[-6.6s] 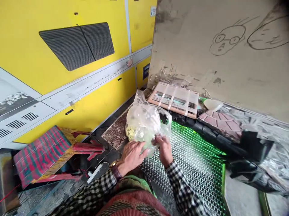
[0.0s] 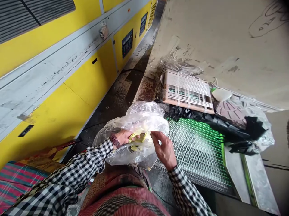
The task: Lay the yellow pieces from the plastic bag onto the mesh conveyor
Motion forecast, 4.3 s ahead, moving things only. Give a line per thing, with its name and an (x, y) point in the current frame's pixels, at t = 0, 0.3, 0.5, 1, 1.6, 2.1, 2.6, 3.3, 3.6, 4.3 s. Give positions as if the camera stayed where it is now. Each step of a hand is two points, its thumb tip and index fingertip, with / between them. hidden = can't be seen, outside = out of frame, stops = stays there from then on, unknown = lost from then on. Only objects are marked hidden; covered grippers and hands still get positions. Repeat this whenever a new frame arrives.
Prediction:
clear plastic bag of yellow pieces: (135, 132) (134, 127) (134, 128) (138, 121) stops
handful of yellow pieces: hidden (142, 132) (143, 133) (164, 149) (191, 169) (197, 171) (185, 164) (178, 159) (179, 158) (189, 153)
small yellow piece: hidden hidden hidden hidden (203, 158) (209, 146) (209, 146) hidden hidden hidden
small yellow piece: hidden hidden hidden hidden hidden hidden (215, 171) (197, 139) (201, 137) (210, 132)
small yellow piece: hidden hidden hidden hidden hidden hidden hidden (199, 147) (200, 144) (201, 139)
right hand: (153, 135)/(150, 131) (154, 117)/(152, 111) (159, 125)/(156, 122) (190, 152)/(186, 150) (204, 166)/(199, 162) (212, 174)/(207, 168) (203, 165)/(199, 165) (194, 141)/(193, 140) (192, 144)/(190, 145) (198, 163)/(193, 161)

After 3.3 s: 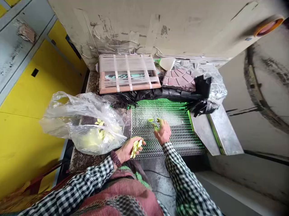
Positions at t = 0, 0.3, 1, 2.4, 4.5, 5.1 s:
handful of yellow pieces: (136, 148) (136, 147) (147, 138) (137, 144) (139, 148) (143, 143)
small yellow piece: (151, 121) (154, 117) (161, 109) hidden hidden hidden
small yellow piece: (156, 127) (155, 124) (155, 119) hidden hidden hidden
small yellow piece: hidden hidden hidden hidden (146, 103) (164, 116)
left hand: (142, 139)/(144, 142) (139, 137)/(141, 138) (146, 129)/(148, 127) (138, 136)/(141, 136) (143, 141)/(147, 142) (145, 137)/(148, 133)
right hand: (156, 123)/(156, 121) (155, 125)/(154, 127) (153, 144)/(152, 143) (155, 126)/(156, 126) (140, 97)/(143, 98) (157, 136)/(155, 136)

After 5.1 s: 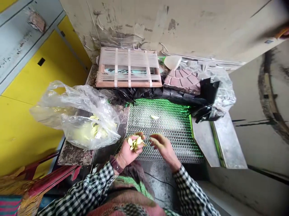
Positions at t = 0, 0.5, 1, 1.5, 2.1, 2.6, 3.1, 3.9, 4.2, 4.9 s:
handful of yellow pieces: (135, 143) (137, 147) (142, 154) (141, 154) (144, 153) (146, 152) (146, 153) (144, 150) (144, 149) (145, 147)
small yellow piece: hidden (162, 141) (158, 133) (158, 133) (158, 133) hidden hidden hidden hidden hidden
small yellow piece: hidden hidden (146, 150) (156, 142) (155, 124) (155, 124) (155, 124) hidden hidden hidden
small yellow piece: hidden hidden hidden hidden (154, 143) (158, 129) (158, 129) hidden hidden hidden
small yellow piece: hidden hidden hidden hidden hidden (163, 155) (163, 128) (163, 128) (163, 128) hidden
small yellow piece: hidden hidden hidden hidden hidden hidden hidden (165, 142) (164, 133) (164, 133)
left hand: (138, 137)/(141, 133) (140, 139)/(143, 138) (145, 147)/(150, 146) (143, 144)/(147, 148) (147, 145)/(149, 147) (150, 145)/(151, 146) (149, 142)/(153, 144) (146, 140)/(149, 142) (146, 143)/(148, 139) (150, 140)/(147, 143)
right hand: (151, 137)/(149, 137) (161, 143)/(159, 144) (147, 154)/(145, 152) (160, 143)/(160, 141) (158, 141)/(159, 145) (161, 142)/(160, 143) (153, 154)/(151, 147) (163, 142)/(162, 141) (155, 150)/(152, 145) (150, 145)/(150, 143)

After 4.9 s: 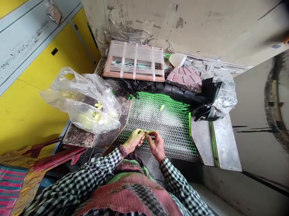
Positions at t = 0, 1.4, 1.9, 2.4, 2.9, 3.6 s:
small yellow piece: (146, 133) (158, 108) (158, 108) hidden hidden hidden
small yellow piece: hidden (156, 125) (157, 112) (157, 112) hidden hidden
small yellow piece: hidden (146, 135) (155, 131) (156, 121) (156, 121) hidden
small yellow piece: hidden hidden hidden (144, 134) (146, 134) (151, 123)
left hand: (148, 131)/(145, 134) (145, 132)/(145, 135) (141, 129)/(142, 129) (146, 125)/(149, 127) (141, 126)/(142, 126) (106, 128)/(114, 121)
right hand: (147, 135)/(147, 134) (152, 133)/(152, 131) (157, 134)/(155, 134) (145, 137)/(145, 136) (153, 131)/(151, 130) (153, 124)/(155, 126)

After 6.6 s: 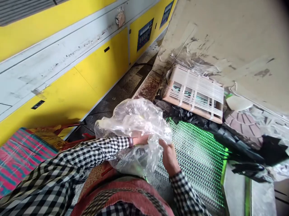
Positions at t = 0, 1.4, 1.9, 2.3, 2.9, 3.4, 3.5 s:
clear plastic bag of yellow pieces: (138, 132) hidden (141, 132) (143, 131) (147, 133) stops
handful of yellow pieces: hidden hidden hidden (139, 144) (177, 176) (193, 192) (191, 191)
small yellow piece: hidden hidden hidden hidden (198, 165) (209, 173) (210, 170)
right hand: (161, 140)/(159, 136) (184, 137)/(189, 129) (161, 137)/(157, 130) (156, 133)/(152, 128) (201, 169)/(200, 168) (216, 176)/(212, 173) (209, 172)/(205, 170)

